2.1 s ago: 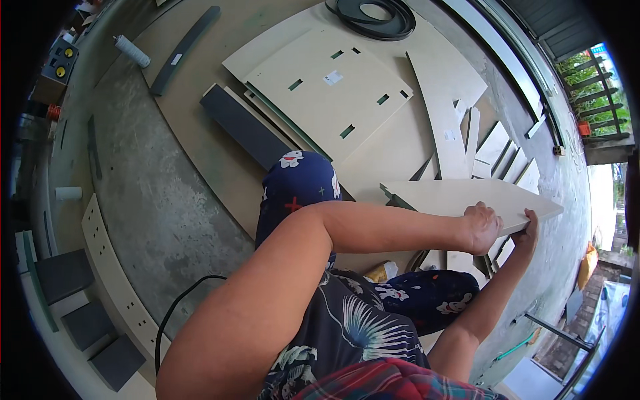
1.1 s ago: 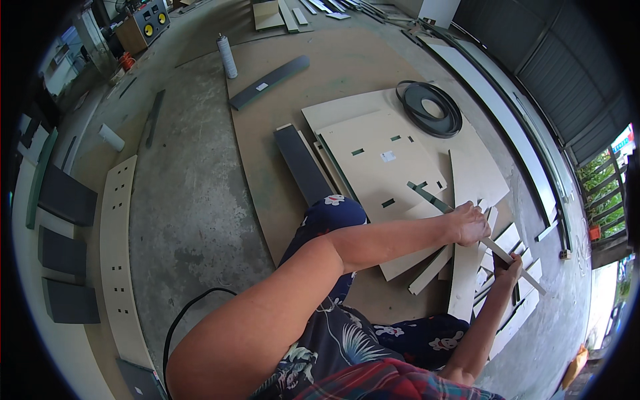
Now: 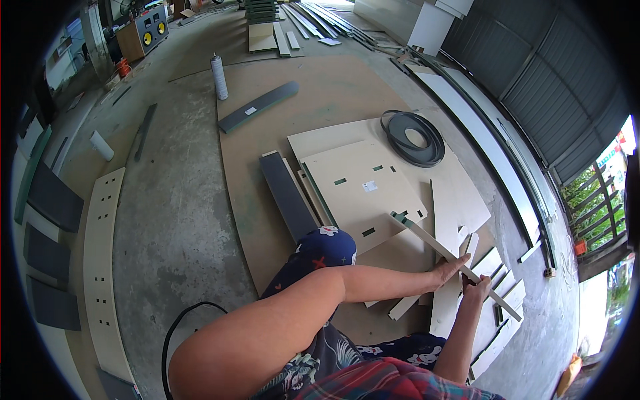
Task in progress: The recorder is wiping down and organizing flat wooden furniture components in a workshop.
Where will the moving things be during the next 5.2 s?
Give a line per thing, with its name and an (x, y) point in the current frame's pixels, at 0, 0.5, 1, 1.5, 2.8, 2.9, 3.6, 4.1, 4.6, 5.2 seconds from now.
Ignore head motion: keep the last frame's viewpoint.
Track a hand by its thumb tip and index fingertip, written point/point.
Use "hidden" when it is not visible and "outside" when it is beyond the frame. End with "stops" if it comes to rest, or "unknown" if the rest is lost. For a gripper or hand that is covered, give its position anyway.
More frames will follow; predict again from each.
wide beige notched panel: (455, 261) (450, 241) (444, 191) (402, 169) (379, 178) (377, 176) (363, 189) (371, 197) (365, 196) (362, 196)
left hand: (471, 254)/(460, 259) (460, 238)/(461, 241) (451, 189)/(450, 189) (388, 144)/(388, 145) (353, 152)/(353, 158) (350, 150)/(351, 157) (338, 178)/(334, 182) (341, 196)/(340, 195) (328, 189)/(328, 190) (322, 191)/(322, 188)
right hand: (482, 275)/(479, 278) (477, 262)/(472, 262) (488, 246)/(479, 233) (440, 207)/(435, 200) (389, 205)/(387, 203) (384, 202)/(380, 200) (354, 222)/(349, 221) (354, 232)/(346, 229) stops

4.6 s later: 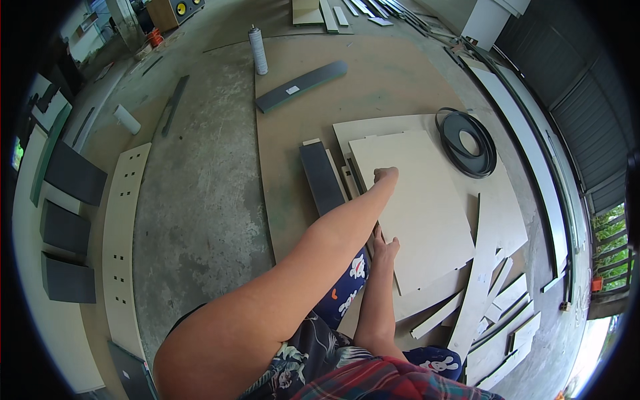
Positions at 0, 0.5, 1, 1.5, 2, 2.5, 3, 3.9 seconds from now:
wide beige notched panel: (416, 206) (412, 206) (429, 213) (430, 221) (436, 219) stops
long beige plank with label: (483, 272) (483, 272) (483, 272) (483, 272) (483, 272) (493, 298) (493, 296) (485, 310)
left hand: (377, 189)/(377, 189) (369, 188)/(369, 185) (387, 165)/(374, 169) (403, 173)/(392, 174) (428, 199)/(424, 184) (415, 249)/(415, 237) (411, 268)/(411, 265) (471, 289)/(462, 288)
right hand: (393, 236)/(387, 229) (398, 237)/(389, 233) (406, 235)/(396, 228) (467, 232)/(470, 231) (471, 302)/(492, 298) (455, 302)/(483, 291) (457, 303)/(484, 290) (458, 307)/(470, 299)

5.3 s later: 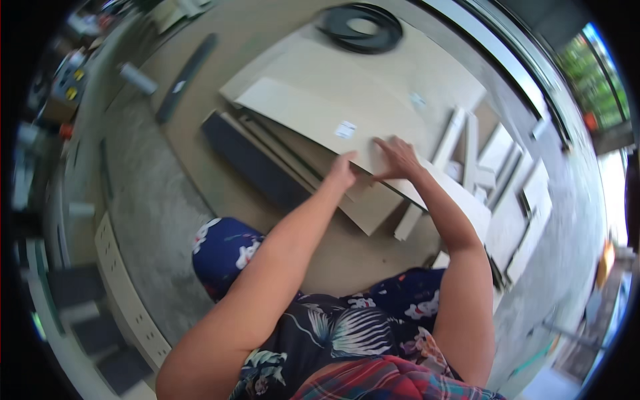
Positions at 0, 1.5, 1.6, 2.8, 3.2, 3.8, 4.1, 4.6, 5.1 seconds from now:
long beige plank with label: (368, 143) (406, 185) (407, 184) (378, 207) (390, 186) (393, 173) (408, 181) (409, 167) (408, 165)
blue-grey cloth rag: (439, 328) (439, 328) (439, 328) (439, 328) (439, 328) (439, 328) (439, 328) (433, 333) (516, 323)
left hand: (355, 154)/(358, 152) (405, 209)/(403, 210) (404, 210)/(402, 212) (326, 116)/(326, 110) (274, 121)/(274, 121) (274, 110)/(272, 113) (292, 97)/(290, 105) (292, 75)/(291, 82) (282, 67)/(283, 70)
right hand: (374, 181)/(373, 140) (422, 219)/(422, 175) (423, 219)/(423, 175) (453, 160)/(463, 149) (428, 210)/(417, 213) (425, 217)/(415, 215) (437, 272)/(453, 280) (433, 331)/(435, 335) (518, 328)/(520, 334)

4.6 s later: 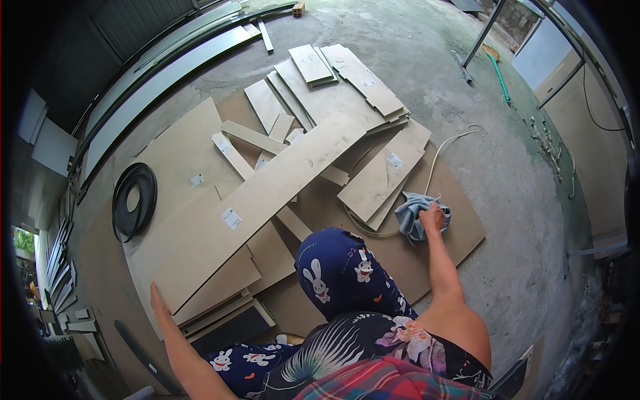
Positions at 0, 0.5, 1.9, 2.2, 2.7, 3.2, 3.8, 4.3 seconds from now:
long beige plank with label: (250, 205) (246, 206) (248, 198) (234, 209) (230, 210) (230, 210) (234, 205) (237, 202)
blue-grey cloth rag: (420, 215) (424, 121) (181, 257) (312, 163) (174, 119) (125, 230) (176, 284) (136, 278)
left hand: (154, 281)/(162, 282) (145, 287)/(150, 284) (127, 280)/(137, 279) (126, 277)/(140, 272) (121, 278)/(133, 278) (127, 274)/(146, 282) unknown
right hand: (425, 208)/(430, 205) (440, 112)/(450, 108) (207, 254)/(184, 252) (332, 153)/(320, 144) (221, 70)/(214, 63) (141, 185)/(133, 172) (211, 256)/(184, 249) (145, 260)/(134, 238)

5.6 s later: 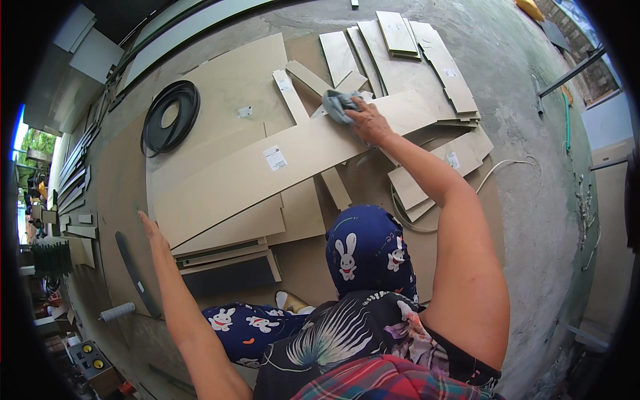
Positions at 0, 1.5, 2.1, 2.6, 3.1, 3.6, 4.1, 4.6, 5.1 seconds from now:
long beige plank with label: (298, 154) (297, 149) (298, 138) (287, 117) (269, 133) (300, 138) (314, 146) (320, 148) (304, 148)
blue-grey cloth rag: (342, 105) (434, 126) (483, 208) stops
left hand: (140, 212)/(147, 214) (153, 203)/(157, 210) (137, 191)/(144, 196) (71, 209)/(87, 202) (66, 294)/(71, 232) (89, 272)/(100, 238) (127, 230)/(143, 218) (145, 237)/(150, 222) (139, 237)/(140, 223)
right hand: (356, 126)/(347, 113) (433, 137)/(429, 126) (404, 130)/(390, 142) (412, 97)/(373, 89) (405, 94)/(379, 82) (368, 102)/(370, 101) (385, 110)/(372, 104) (391, 134)/(379, 131) (475, 219)/(494, 214)

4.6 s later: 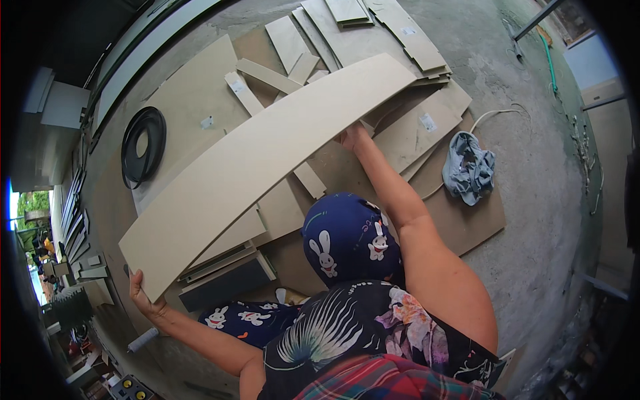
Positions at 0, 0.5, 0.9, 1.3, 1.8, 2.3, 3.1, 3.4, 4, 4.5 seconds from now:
long beige plank with label: (270, 145) (262, 147) (259, 151) (244, 164) (228, 196) (227, 177) (260, 156) (258, 161) (239, 167) (264, 141)
blue-grey cloth rag: (468, 167) (468, 164) (474, 156) (456, 14) (108, 270) (129, 268) (354, 69) (388, 64) (296, 95) (159, 227)
left hand: (136, 273)/(138, 259) (132, 275)/(131, 261) (135, 275)/(133, 262) (139, 267)/(135, 249) (142, 266)/(135, 240) (141, 266)/(133, 240) (139, 275)/(133, 256) (137, 280)/(132, 261) (126, 267)/(133, 250) (110, 274)/(133, 245)
right hand: (346, 109)/(334, 109) (462, 177)/(481, 169) (494, 147)/(502, 145) (512, 14)/(520, 8) (127, 182)/(119, 160) (175, 292)/(129, 262) (354, 76)/(350, 63) (382, 65)/(386, 57) (301, 105)/(295, 86) (190, 243)/(162, 234)

